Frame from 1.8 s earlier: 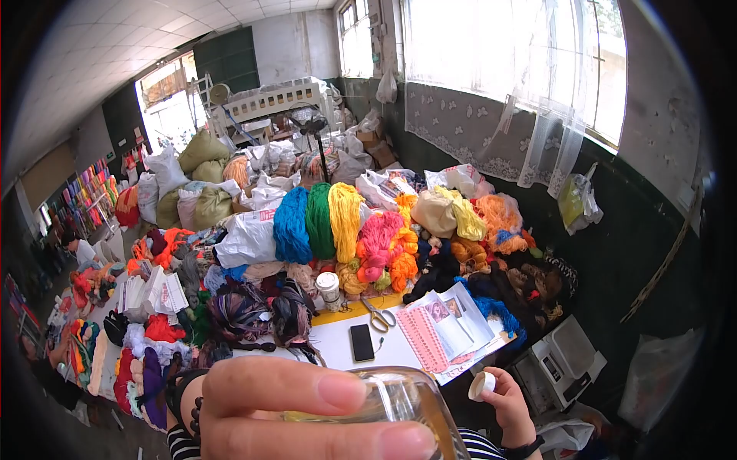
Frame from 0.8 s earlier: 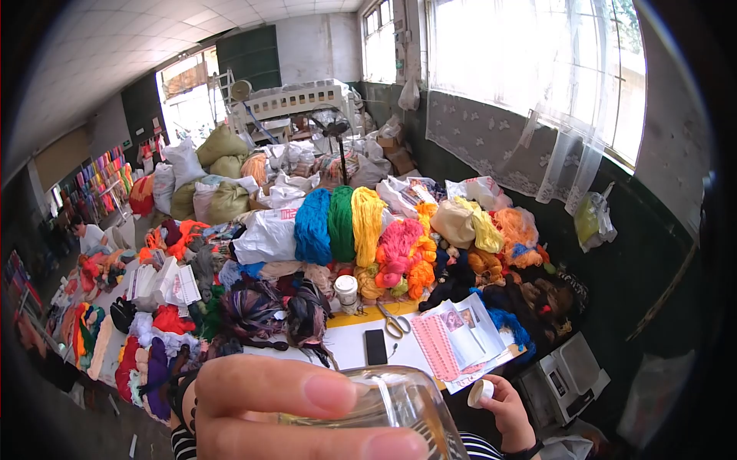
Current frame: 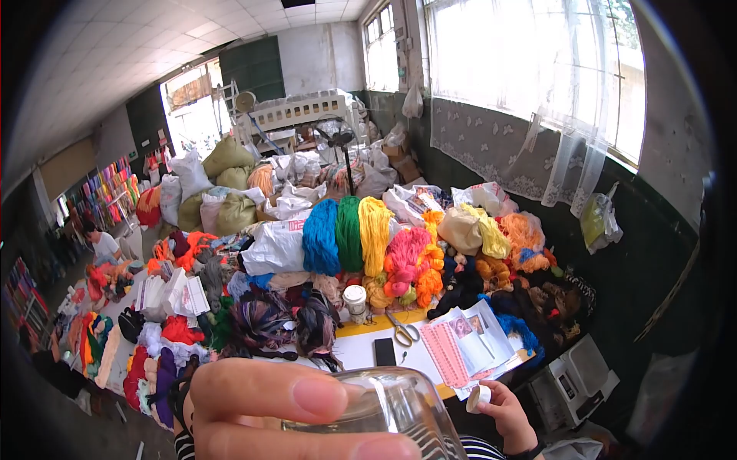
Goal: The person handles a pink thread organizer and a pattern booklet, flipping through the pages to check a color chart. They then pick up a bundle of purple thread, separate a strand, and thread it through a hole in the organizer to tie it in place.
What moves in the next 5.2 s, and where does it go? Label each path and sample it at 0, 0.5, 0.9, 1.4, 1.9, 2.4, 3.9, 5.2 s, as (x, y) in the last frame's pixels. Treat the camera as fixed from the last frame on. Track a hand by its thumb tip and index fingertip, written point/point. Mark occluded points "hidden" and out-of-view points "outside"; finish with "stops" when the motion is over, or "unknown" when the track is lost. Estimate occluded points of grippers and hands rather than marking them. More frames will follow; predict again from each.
clear glass bottle: (382, 411) (419, 439) (428, 449) (368, 409) (327, 351) (314, 324) (370, 323) (202, 341)
white bottle cap: (478, 399) (478, 400) (477, 401) (471, 396) (417, 343) (304, 310) (376, 316) (201, 336)
right hand: (478, 405)/(480, 385) (479, 408)/(480, 387) (478, 408)/(478, 387) (471, 402)/(470, 381) (419, 350)/(416, 320) (314, 323)/(291, 298) (372, 333)/(381, 302) (401, 399)/(411, 399)

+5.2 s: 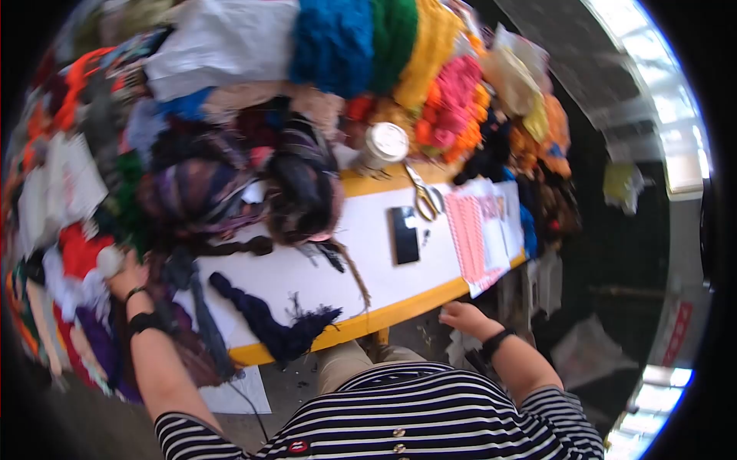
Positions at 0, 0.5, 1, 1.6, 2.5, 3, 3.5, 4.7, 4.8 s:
white bottle cap: (109, 261) (115, 254) (130, 249) (130, 249) (130, 249) (130, 249) (130, 249) hidden hidden
pink thread organizer with label: (461, 239) (461, 239) (459, 222) (472, 227) (444, 294) (443, 297) stops
small stack of pink thread organizers: (471, 236) (471, 236) (471, 236) (471, 236) (471, 236) (471, 236) (475, 234) (467, 257) (459, 262)
left hand: (130, 252)/(117, 258) (135, 247)/(127, 247) (202, 297)/(193, 293) (455, 268)/(449, 265) (457, 286)/(453, 276) (445, 288)/(445, 281) (442, 291)/(444, 285) stops
right hand: (441, 319)/(447, 313) (418, 294)/(421, 283) (462, 251)/(472, 241) (481, 252)/(483, 247) (461, 306)/(457, 309) (458, 305)/(452, 309) (477, 258)/(492, 237) (468, 274)/(472, 260) (461, 279)/(464, 266)

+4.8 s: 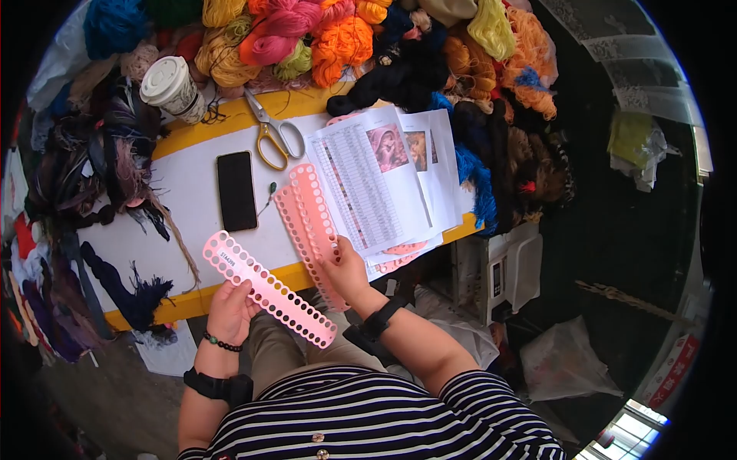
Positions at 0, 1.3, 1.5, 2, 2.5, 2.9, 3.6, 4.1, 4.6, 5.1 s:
pink thread organizer with label: (269, 290) (272, 292) (275, 292) (278, 294) (277, 298) (280, 299) (269, 300) (246, 313) (252, 312) (250, 319)
small stack of pink thread organizers: (311, 233) (301, 178) stops
pattern booklet with pink picture: (372, 182) (389, 197) (405, 205) (419, 207) (401, 229) (389, 231) (375, 281) (310, 253) (308, 264) (299, 262)
left hand: (246, 282)/(254, 274) (248, 284)/(256, 275) (251, 284)/(258, 275) (254, 285)/(262, 277) (254, 288)/(262, 281) (259, 289)/(265, 282) (246, 290)/(251, 281) (219, 300)/(222, 293) (226, 299)/(230, 292) (224, 308)/(228, 301)
right hand: (321, 259)/(334, 239) (436, 207)/(436, 207) (449, 216)/(445, 218) (453, 232)/(447, 235) (430, 250)/(429, 250) (415, 263)/(418, 266) (416, 307)/(417, 305) (344, 272)/(353, 278) (347, 279)/(348, 283) (339, 271)/(341, 282)

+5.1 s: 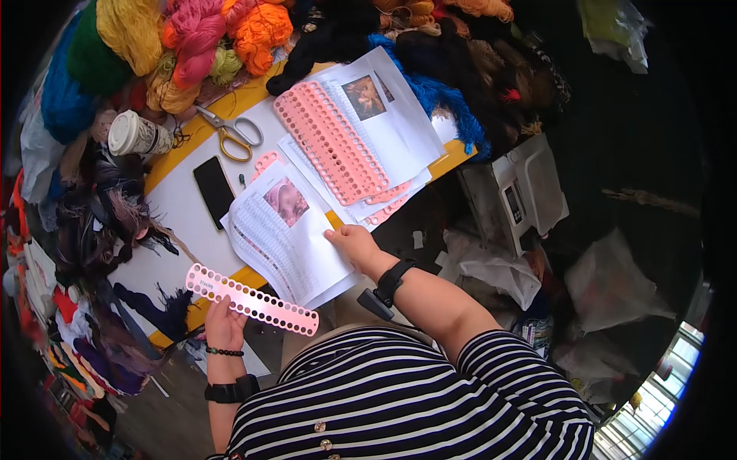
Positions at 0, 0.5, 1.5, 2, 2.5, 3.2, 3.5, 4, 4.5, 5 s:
pink thread organizer with label: (252, 300) (247, 306) (265, 268) (313, 263) (352, 306) (349, 301) (345, 296) (350, 254) (345, 220) (371, 210)
pattern booklet with pink picture: (288, 237) (286, 232) (267, 225) (267, 225) (267, 225) (276, 231) (276, 230) (277, 232) (279, 222) (278, 217)
left hand: (226, 296)/(229, 289) (223, 305)/(225, 297) (258, 276)/(266, 264) (236, 280)/(234, 273) (239, 279)/(240, 276) (256, 265)/(261, 267) (255, 264)/(259, 267) (254, 262)/(256, 272) (251, 267)/(257, 272) (254, 268)/(257, 269)
right hand: (325, 235)/(333, 245) (332, 236)/(328, 234) (290, 296)/(274, 256) (317, 272)/(315, 260) (359, 312)/(359, 297) (353, 309)/(357, 292) (348, 299)/(353, 288) (349, 256)/(348, 257) (345, 214)/(341, 217) (348, 158)/(335, 158)

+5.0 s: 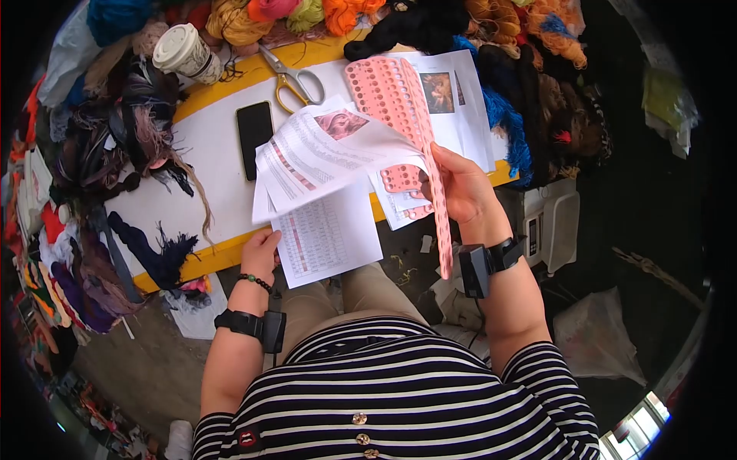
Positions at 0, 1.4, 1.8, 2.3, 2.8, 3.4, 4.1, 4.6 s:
pink thread organizer with label: (440, 205) (364, 231) (326, 248) (323, 251) (327, 250) (326, 252) (330, 237) (328, 255)
pattern booklet with brown picture: (435, 115) (435, 115) (435, 115) (439, 110) (404, 114) (411, 111) (429, 121) (429, 121)
left hand: (277, 231)/(280, 233) (300, 222)/(300, 215) (294, 220)/(300, 221) (289, 228)/(293, 227) (294, 226)/(297, 227) (294, 229)/(297, 229) (301, 223)/(305, 226) (268, 238)/(274, 239)
right hand: (434, 146)/(416, 142) (366, 237)/(368, 234) (429, 171)/(451, 156) (448, 169)/(454, 159) (416, 189)/(426, 163) (422, 191)/(443, 159) (385, 220)/(389, 187) (327, 262)/(328, 233)

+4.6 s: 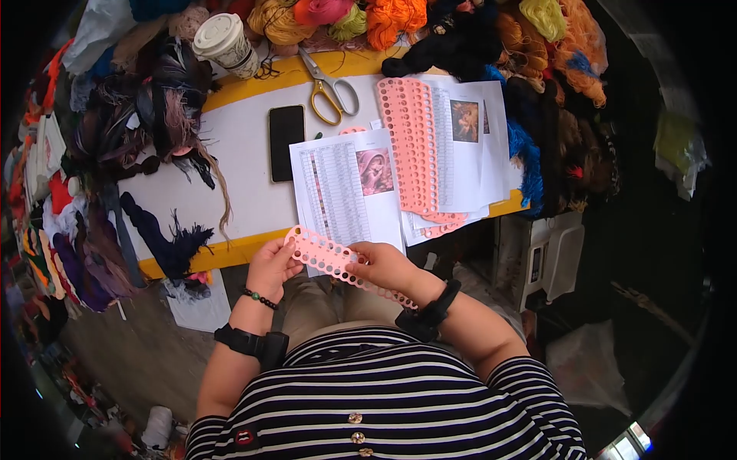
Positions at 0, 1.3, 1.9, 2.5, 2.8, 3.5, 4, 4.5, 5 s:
pink thread organizer with label: (348, 264) (324, 241) (325, 240) (321, 239) (291, 231) (256, 213) (237, 215) (243, 216) (248, 217)
left hand: (291, 241)/(296, 243) (239, 248)/(229, 228) (242, 250)/(232, 222) (238, 250)/(227, 226) (205, 302)/(199, 290) (149, 327)/(153, 320) (110, 285)/(115, 277) (118, 294)/(121, 289) (90, 282)/(91, 280)
right hand: (347, 271)/(349, 243) (309, 254)/(301, 228) (308, 253)/(300, 227) (302, 251)/(296, 224) (282, 245)/(272, 218) (254, 236)/(254, 199) (224, 235)/(231, 205) (171, 234)/(178, 211) (251, 252)/(268, 234)

